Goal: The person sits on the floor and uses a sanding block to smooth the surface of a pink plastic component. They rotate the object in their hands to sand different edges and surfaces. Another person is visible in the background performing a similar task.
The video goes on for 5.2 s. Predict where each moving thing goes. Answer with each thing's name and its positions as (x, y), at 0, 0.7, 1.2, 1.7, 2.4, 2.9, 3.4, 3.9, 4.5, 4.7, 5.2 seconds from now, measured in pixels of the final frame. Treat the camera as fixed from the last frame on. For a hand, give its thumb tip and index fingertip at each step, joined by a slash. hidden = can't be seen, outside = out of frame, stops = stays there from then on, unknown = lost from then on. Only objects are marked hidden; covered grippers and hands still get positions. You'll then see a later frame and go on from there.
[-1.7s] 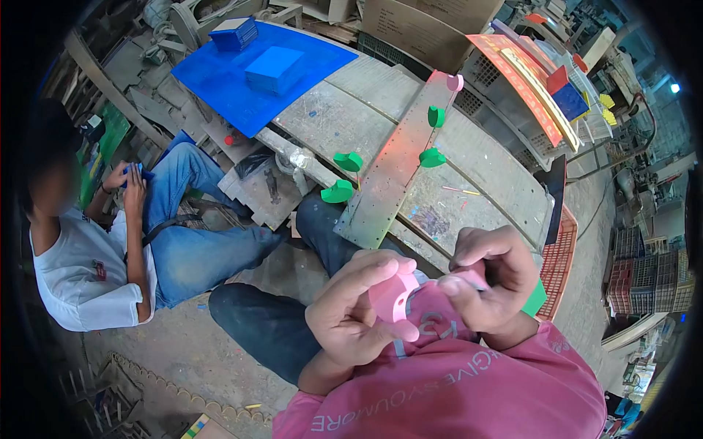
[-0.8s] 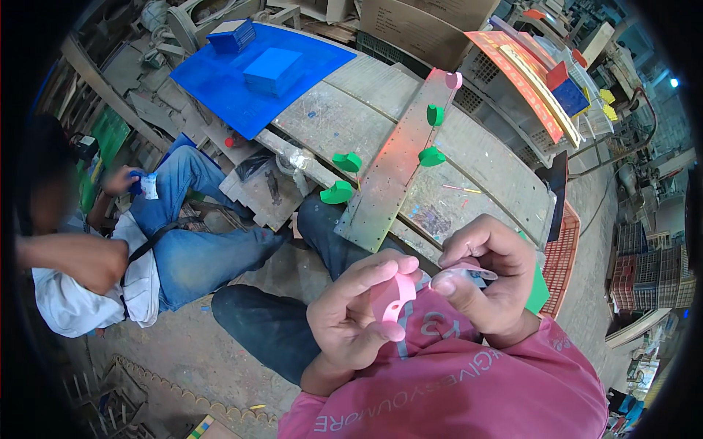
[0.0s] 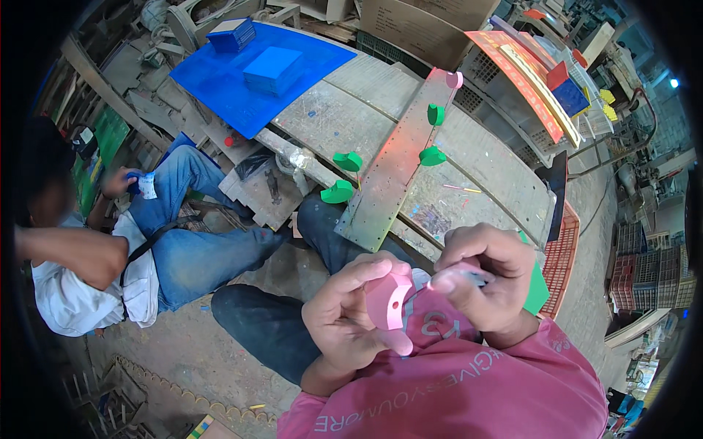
pink crescent-shaped piece: (388, 301) (386, 296) (394, 298) (391, 303) (396, 301) (399, 301) (437, 291) (419, 258) (361, 232) (307, 240) (312, 254)
folded sandpaper piece: (466, 277) (455, 275) (456, 271) (470, 275) (457, 272) (458, 275) (479, 239) (466, 196) (385, 144) (328, 157) (311, 199)
left hand: (412, 360)/(379, 262) (424, 342)/(377, 258) (428, 334)/(388, 265) (406, 357)/(380, 259) (368, 315)/(359, 260) (383, 313)/(398, 259) (435, 310)/(423, 253) (411, 282)/(378, 255) (375, 263)/(324, 230) (329, 266)/(276, 245) (341, 271)/(275, 253)
right hand: (432, 282)/(445, 266) (421, 279)/(438, 268) (426, 283)/(438, 278) (439, 312)/(434, 264) (415, 305)/(421, 273) (414, 297)/(421, 277) (445, 271)/(441, 257) (435, 234)/(429, 226) (359, 189)/(360, 191) (302, 198)/(315, 203) (305, 217)/(299, 227)

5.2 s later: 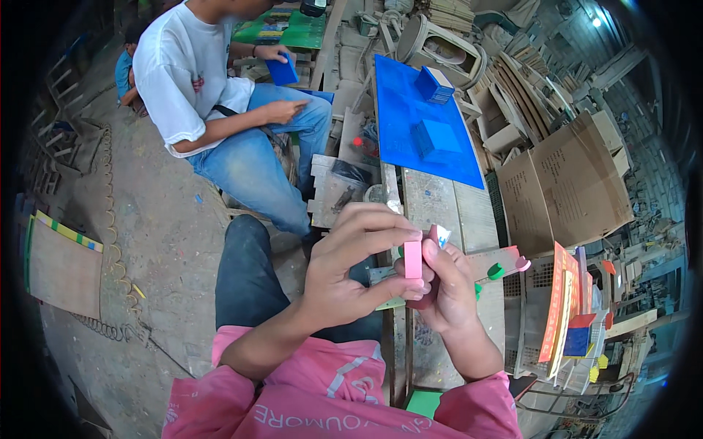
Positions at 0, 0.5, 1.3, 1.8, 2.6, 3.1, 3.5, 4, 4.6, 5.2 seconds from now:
pink crescent-shaped piece: (413, 261) (415, 267) (408, 266) (391, 265) (396, 274) (391, 267) (388, 268) (385, 267) (390, 269) (393, 273)
folded sandpaper piece: (439, 238) (434, 247) (462, 242) (455, 264) (429, 277) (420, 263) (418, 272) (422, 294) (429, 282) (433, 273)
left hand: (416, 285)/(414, 239) (397, 278)/(410, 242) (398, 295)/(398, 257) (380, 310)/(389, 226) (387, 310)/(400, 240) (383, 298)/(391, 232) (380, 299)/(389, 232) (376, 299)/(375, 235) (377, 297)/(389, 235) (385, 295)/(401, 238)
right hand: (428, 242)/(414, 243) (421, 288)/(403, 253) (419, 273)/(441, 231) (445, 277)/(443, 254) (405, 274)/(456, 211) (403, 254)/(451, 201) (396, 262)/(453, 209) (398, 286)/(454, 233) (398, 270)/(456, 221) (411, 267)/(470, 221)

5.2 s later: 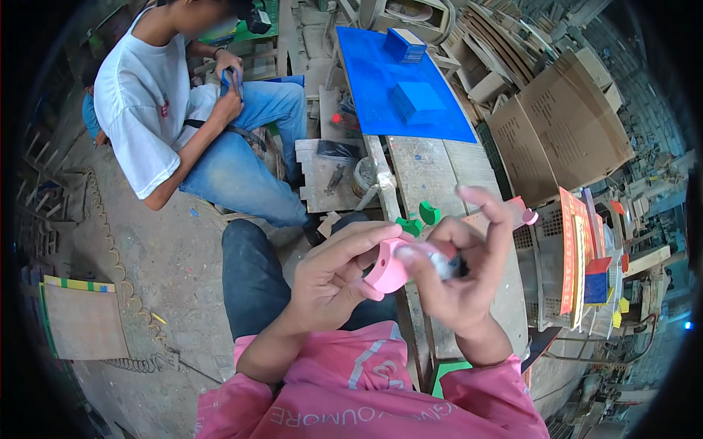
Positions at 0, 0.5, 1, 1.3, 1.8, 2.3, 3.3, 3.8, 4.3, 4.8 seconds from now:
pink crescent-shaped piece: (388, 267) (395, 273) (397, 271) (395, 271) (393, 277) (392, 274) (392, 266) (373, 268) (370, 273) (366, 264)
folded sandpaper piece: (433, 259) (444, 272) (428, 289) (442, 259) (436, 275) (444, 272) (453, 242) (450, 239) (425, 261) (408, 284)
left hand: (382, 293)/(391, 225) (389, 302)/(399, 236) (393, 299)/(404, 236) (381, 295)/(402, 232) (379, 296)/(405, 241) (373, 298)/(401, 241) (373, 292)/(391, 226) (385, 294)/(371, 244) (384, 287)/(375, 243) (372, 275)/(367, 239)
right hand: (408, 254)/(465, 195) (409, 269)/(470, 209) (402, 277)/(457, 220) (407, 259)/(466, 199) (409, 265)/(461, 209) (411, 264)/(470, 206) (407, 274)/(426, 219) (434, 255)/(437, 236) (394, 259)/(436, 224) (382, 273)/(424, 230)

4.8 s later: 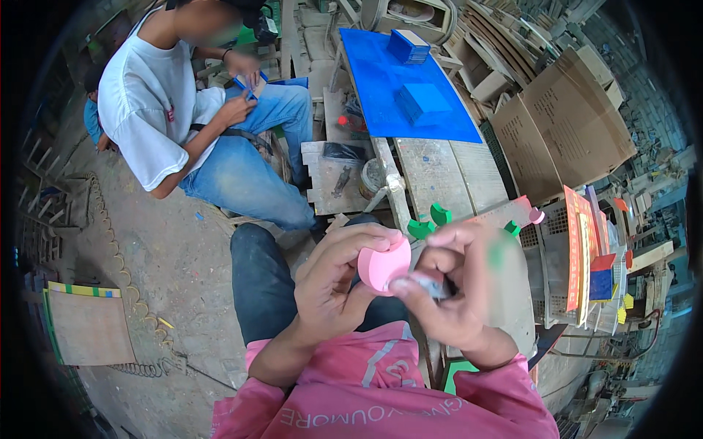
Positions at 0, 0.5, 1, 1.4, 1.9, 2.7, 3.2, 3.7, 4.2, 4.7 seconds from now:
pink crescent-shaped piece: (384, 266) (391, 268) (391, 260) (393, 262) (396, 263) (398, 271) (388, 266) (396, 280) (384, 267) (391, 260)
folded sandpaper piece: (426, 284) (453, 256) (434, 257) (449, 246) (430, 269) (461, 207) (487, 221) (454, 236) (452, 240) (457, 235)
left hand: (390, 276)/(386, 241) (396, 280)/(393, 241) (397, 279)/(395, 238) (395, 277)/(394, 235) (396, 278)/(397, 234) (398, 285)/(394, 247) (373, 290)/(377, 220) (367, 266)/(394, 225) (394, 284)/(388, 231) (400, 298)/(371, 229)
right hand: (400, 274)/(441, 231) (414, 260)/(464, 207) (406, 258)/(447, 207) (413, 254)/(458, 205) (407, 266)/(445, 215) (405, 271)/(454, 192) (471, 260)/(466, 210) (416, 274)/(432, 228) (405, 273)/(429, 238) (414, 265)/(436, 233)

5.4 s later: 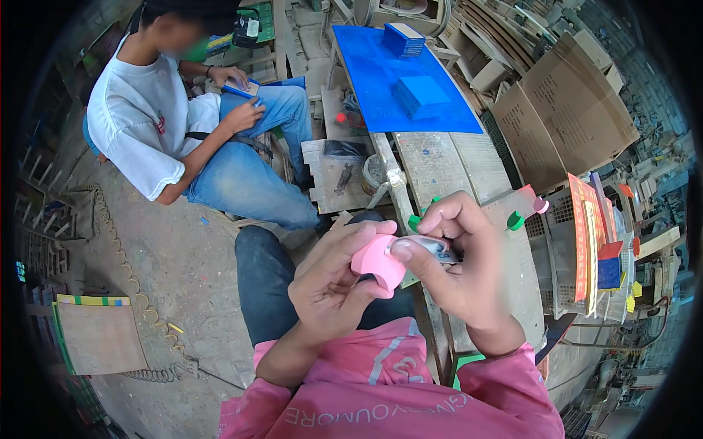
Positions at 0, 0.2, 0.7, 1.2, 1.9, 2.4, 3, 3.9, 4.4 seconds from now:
pink crescent-shaped piece: (379, 261) (381, 257) (385, 256) (394, 258) (384, 261) (380, 258) (364, 247) (368, 251) (373, 248)
folded sandpaper piece: (431, 249) (428, 269) (432, 250) (440, 271) (453, 236) (433, 245) (428, 255) (425, 274) (426, 271)
left hand: (388, 290)/(367, 225) (384, 284)/(369, 220) (389, 282)/(382, 218) (392, 287)/(389, 221) (390, 287)/(377, 226) (388, 283)/(370, 231) (374, 277)/(348, 218) (376, 287)/(349, 218) (378, 280)/(356, 217)
right hand: (398, 249)/(428, 233) (397, 262)/(432, 238) (401, 251)/(441, 218) (408, 260)/(449, 224) (421, 239)/(464, 208) (404, 242)/(447, 207) (397, 252)/(433, 209) (390, 269)/(429, 225) (398, 262)/(432, 221)

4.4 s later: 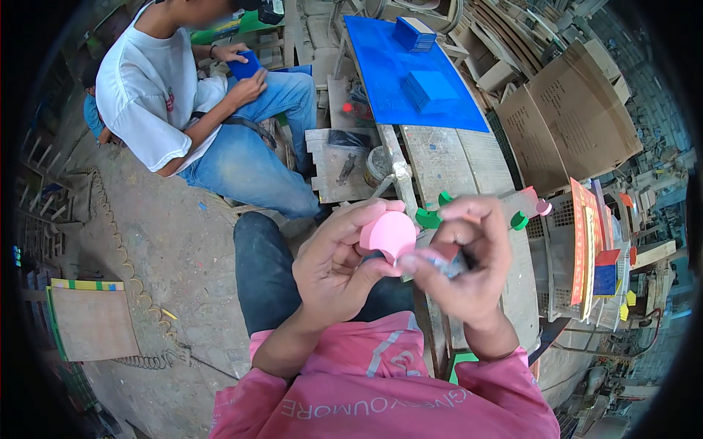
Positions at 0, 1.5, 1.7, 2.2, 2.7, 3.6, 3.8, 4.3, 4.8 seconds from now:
pink crescent-shaped piece: (389, 235) (405, 245) (412, 251) (419, 266) (414, 262) (411, 267) (415, 272) (421, 260) (404, 246)
folded sandpaper piece: (439, 261) (441, 274) (442, 269) (455, 263) (463, 262) (453, 267) (458, 271) (467, 273) (483, 253)
left hand: (392, 268)/(372, 203) (386, 270)/(401, 208) (390, 275)/(410, 216) (394, 284)/(423, 227) (388, 280)/(416, 222) (391, 290)/(418, 225) (390, 295)/(416, 228) (402, 285)/(414, 225) (410, 286)/(404, 197)
right hand: (411, 251)/(449, 211) (409, 266)/(450, 224) (410, 267)/(458, 214) (427, 259)/(477, 215) (432, 249)/(483, 208) (418, 267)/(468, 220) (423, 265)/(474, 221) (438, 255)/(490, 216) (454, 247)/(496, 210)

